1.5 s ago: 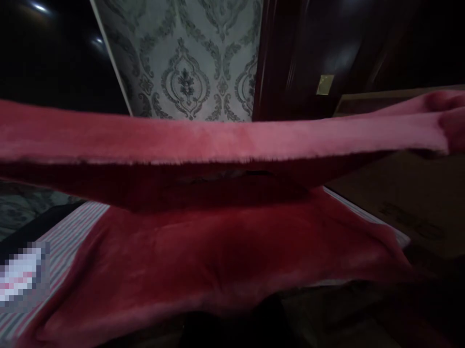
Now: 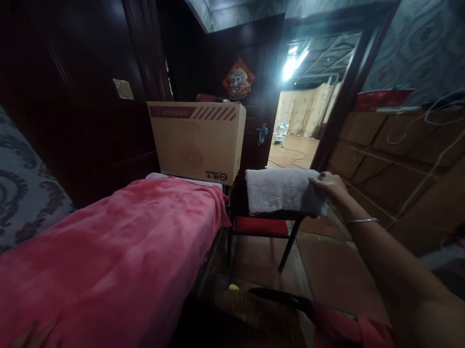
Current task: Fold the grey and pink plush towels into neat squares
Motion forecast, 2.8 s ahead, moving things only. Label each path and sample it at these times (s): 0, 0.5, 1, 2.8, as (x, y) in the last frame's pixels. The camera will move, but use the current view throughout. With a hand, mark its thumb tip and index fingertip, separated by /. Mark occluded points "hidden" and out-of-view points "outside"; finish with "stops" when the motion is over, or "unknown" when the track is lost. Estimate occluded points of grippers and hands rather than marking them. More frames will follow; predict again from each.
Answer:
grey plush towel: (283, 190) (268, 169) (236, 121) outside

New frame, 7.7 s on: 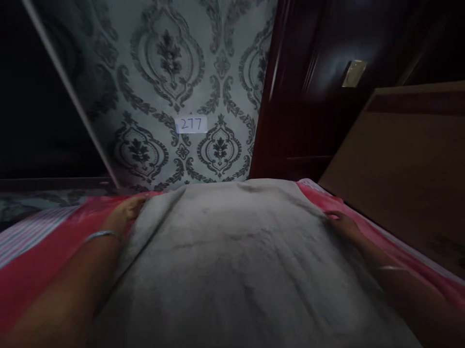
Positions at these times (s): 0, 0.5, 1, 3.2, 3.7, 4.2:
grey plush towel: (236, 256) (228, 243) (224, 243) (242, 250) stops
grey plush towel: hidden hidden hidden hidden outside (269, 252)
left hand: (156, 188)/(156, 193) (139, 199)/(134, 202) (146, 197)/(134, 200) unknown
right hand: (327, 217)/(324, 215) (298, 187)/(294, 182) (288, 191)/(289, 186) unknown

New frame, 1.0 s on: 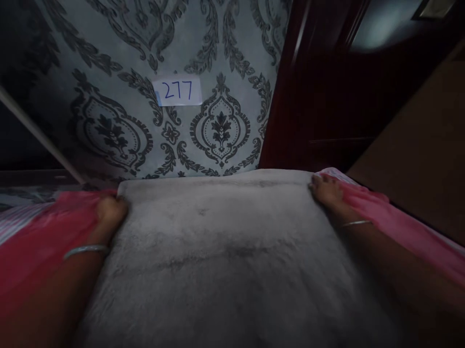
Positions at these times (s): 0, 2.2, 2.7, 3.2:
grey plush towel: (225, 251) (249, 280) stops

